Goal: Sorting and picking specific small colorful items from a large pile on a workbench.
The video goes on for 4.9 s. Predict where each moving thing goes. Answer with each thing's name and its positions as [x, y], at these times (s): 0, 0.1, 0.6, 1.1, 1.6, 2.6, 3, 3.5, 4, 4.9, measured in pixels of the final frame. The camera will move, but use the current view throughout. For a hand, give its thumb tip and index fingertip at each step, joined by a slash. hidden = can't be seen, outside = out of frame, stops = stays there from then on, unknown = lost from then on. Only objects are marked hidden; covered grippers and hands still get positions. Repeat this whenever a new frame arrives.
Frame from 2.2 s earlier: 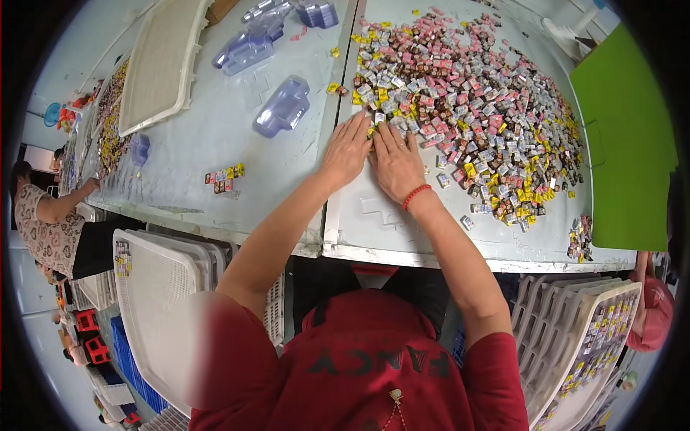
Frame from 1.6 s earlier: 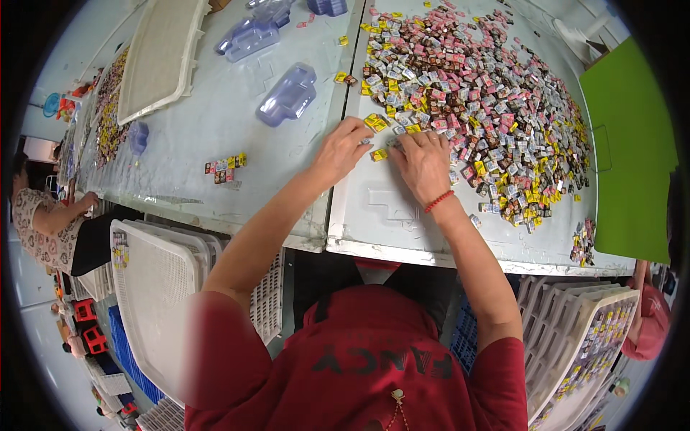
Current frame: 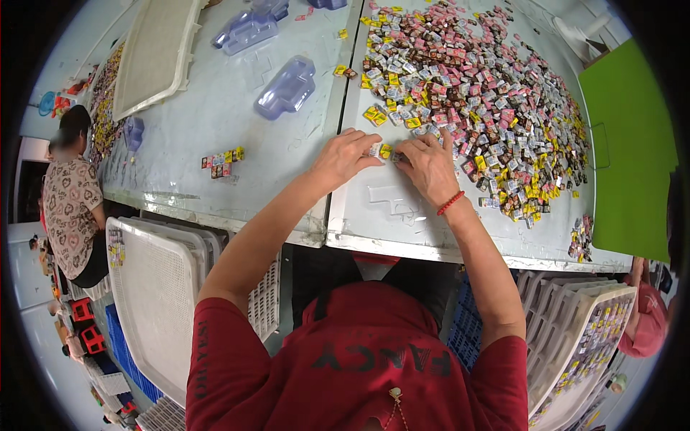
small yellow packet: [385, 152] [387, 152] [387, 150] [385, 151] [389, 149] [400, 195] [396, 187] [393, 183] [388, 184] [379, 185]
small white packet: [374, 150] [378, 149] [374, 150] [374, 150] [379, 148] [385, 176] [387, 187] [384, 186] [380, 186] [372, 186]
small yellow packet: [378, 119] [378, 119] [370, 130] [361, 142] [369, 148] hidden hidden [374, 187] [371, 186] [367, 184]
small white packet: [397, 156] [398, 155] [397, 154] [396, 154] [398, 153] hidden hidden hidden hidden [389, 185]
left hand: [375, 160]/[374, 143] [380, 161]/[380, 143] [372, 124]/[385, 116] [365, 152]/[365, 138] [372, 160]/[378, 138] [393, 199]/[398, 187] [389, 195]/[390, 179] [385, 201]/[392, 170] [384, 210]/[400, 184] [506, 197]/[510, 194]
right hand: [401, 165]/[399, 149] [401, 163]/[399, 148] [401, 161]/[398, 147] [399, 161]/[397, 147] [402, 161]/[399, 146] [412, 197]/[409, 183] [405, 196]/[406, 183] [403, 194]/[404, 182] [413, 206]/[417, 195] [494, 211]/[502, 202]

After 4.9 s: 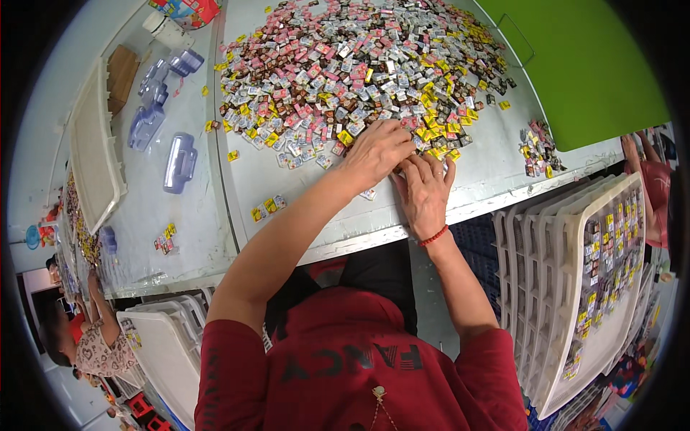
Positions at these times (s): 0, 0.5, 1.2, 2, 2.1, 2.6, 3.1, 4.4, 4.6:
small brown packets: hidden [405, 179] [292, 192] [292, 197] stops
left hand: [403, 154]/[408, 147] [409, 157]/[406, 149] [294, 200]/[289, 191] [305, 220]/[299, 187] [308, 223]/[302, 189] [303, 231]/[294, 197] [311, 224]/[297, 189] [342, 158]/[350, 143] [346, 151]/[351, 141]
right hand: [401, 173]/[403, 161] [407, 189]/[412, 177] [311, 186]/[303, 178] [320, 196]/[319, 186] [372, 173]/[374, 165] [461, 137]/[470, 135] [375, 173]/[373, 160] [359, 152]/[361, 143] [358, 152]/[358, 144]

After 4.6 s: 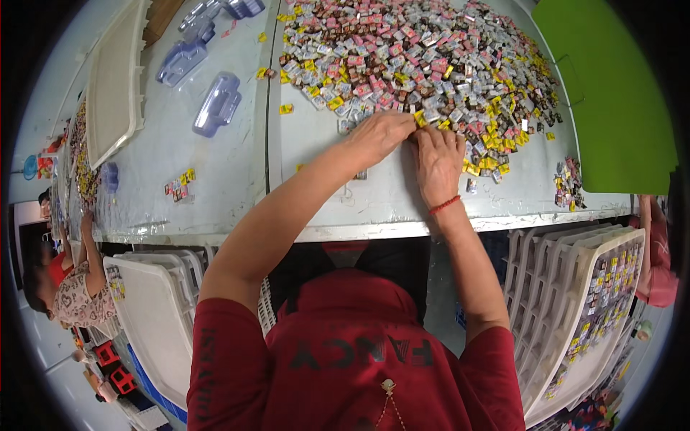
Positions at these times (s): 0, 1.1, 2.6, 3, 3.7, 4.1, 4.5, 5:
left hand: [404, 136]/[412, 127] [388, 138]/[387, 125] [343, 231]/[335, 185] [344, 229]/[331, 184] [339, 221]/[312, 171] [336, 214]/[323, 168] [340, 202]/[327, 157] [344, 200]/[330, 157]
right hand: [416, 140]/[418, 132] [417, 147]/[418, 138] [349, 207]/[345, 184] [339, 204]/[345, 164] [346, 200]/[361, 155] [348, 221]/[347, 181] [357, 195]/[357, 167] [351, 174]/[352, 159]

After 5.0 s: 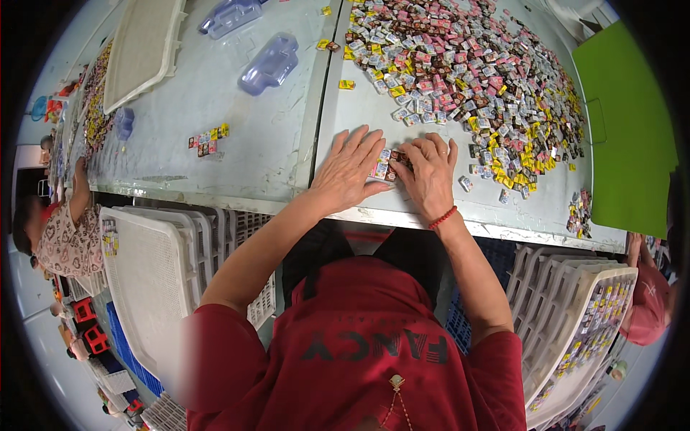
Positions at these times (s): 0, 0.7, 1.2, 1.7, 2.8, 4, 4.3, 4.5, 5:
clear plastic blister tray: [384, 164] [384, 164] [384, 164] [382, 161] [216, 128] [217, 103] [203, 106] stops
small yellow packet: hidden hidden hidden [373, 150] [208, 125] [209, 102] [197, 105] stops
small white packet: hidden hidden hidden [364, 148] [202, 128] [204, 105] [193, 108] stops
small yellow packet: hidden hidden hidden [354, 147] [191, 131] [194, 109] [184, 112] stops
small white packet: [386, 154] [386, 154] [386, 154] [383, 153] [212, 123] [213, 99] [199, 104] stops
small brown packets: [397, 156] [397, 156] [397, 156] [397, 156] [223, 118] [225, 96] [209, 100] stops
left hand: [386, 187]/[381, 141] [387, 186]/[382, 140] [388, 185]/[383, 138] [351, 146]/[343, 133] [188, 127]/[192, 129] [188, 101]/[190, 104] [222, 120]/[223, 110] [234, 138]/[236, 126] [235, 138]/[238, 128]
right hand: [398, 163]/[403, 148] [397, 158]/[401, 150] [421, 153]/[423, 145] [422, 161]/[427, 146] [238, 108]/[242, 101] [244, 133]/[237, 122] [244, 133]/[237, 121] [241, 133]/[237, 123] [241, 126]/[239, 120]

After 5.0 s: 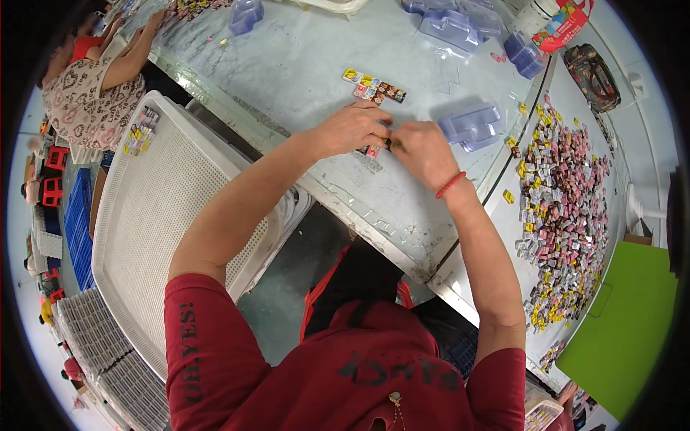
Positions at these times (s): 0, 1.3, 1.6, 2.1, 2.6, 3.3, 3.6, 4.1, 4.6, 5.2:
clear plastic blister tray: [373, 88] [373, 88] [373, 88] [373, 88] [373, 88] [376, 89] [373, 91] [369, 135] stops
small yellow packet: [367, 80] [367, 80] [367, 80] [367, 80] [367, 80] [369, 80] [364, 82] [363, 125] hidden hidden
small white packet: [358, 78] [358, 78] [358, 78] [358, 78] [358, 78] [361, 78] [356, 80] [353, 122] hidden hidden
small yellow packet: [350, 74] [350, 74] [350, 74] [350, 74] [350, 74] [352, 74] [346, 76] [345, 118] stops
small white packet: [375, 83] [375, 83] [375, 83] [375, 83] [375, 83] [377, 83] [374, 86] [371, 130] hidden hidden
small brown packets: [387, 89] [387, 89] [387, 89] [387, 89] [387, 89] [389, 89] [387, 91] [383, 137] hidden hidden
left hand: [380, 147]/[387, 140] [382, 146]/[389, 138] [380, 147]/[390, 139] [379, 146]/[389, 137] [381, 138]/[393, 123] [348, 69]/[343, 72] [338, 70]/[339, 71] [340, 108]/[337, 109] [467, 144]/[464, 126] [461, 125]/[460, 122]
right hand: [400, 146]/[401, 138] [399, 150]/[402, 147] [396, 152]/[401, 144] [393, 152]/[400, 146] [388, 165]/[398, 148] [403, 98]/[409, 95] [409, 102]/[414, 96] [403, 148]/[406, 144] [404, 210]/[406, 197] [429, 272]/[432, 262]

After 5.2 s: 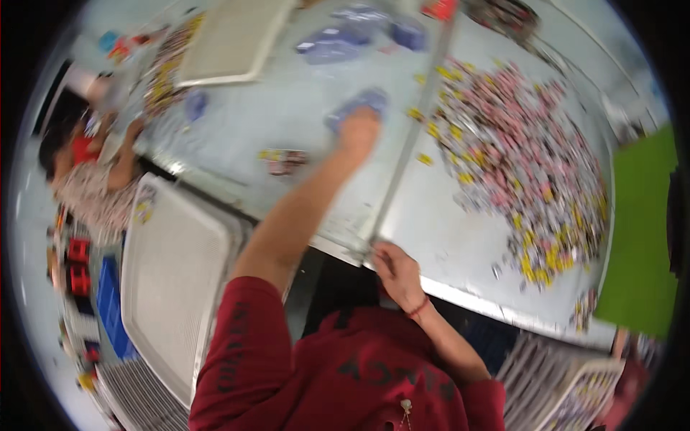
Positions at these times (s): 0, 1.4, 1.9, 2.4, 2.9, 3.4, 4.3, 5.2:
small white packet: hidden [446, 203] [447, 205] [457, 207] [450, 205] [449, 200] [439, 245] [444, 242]
small pink and white packets: hidden hidden hidden [481, 210] [477, 213] [483, 211] [451, 250] [451, 251]
left hand: [374, 121]/[374, 119] [438, 209]/[443, 199] [445, 215]/[447, 200] [453, 212]/[458, 200] [449, 213]/[452, 203] [447, 210]/[450, 200] [431, 251]/[440, 242] [440, 245]/[437, 238]
right hand: [378, 256]/[380, 246] [498, 235]/[502, 220] [477, 226]/[483, 220] [479, 212]/[484, 205] [482, 214]/[483, 202] [481, 217]/[486, 207] [454, 260]/[461, 251] [454, 261]/[461, 255]

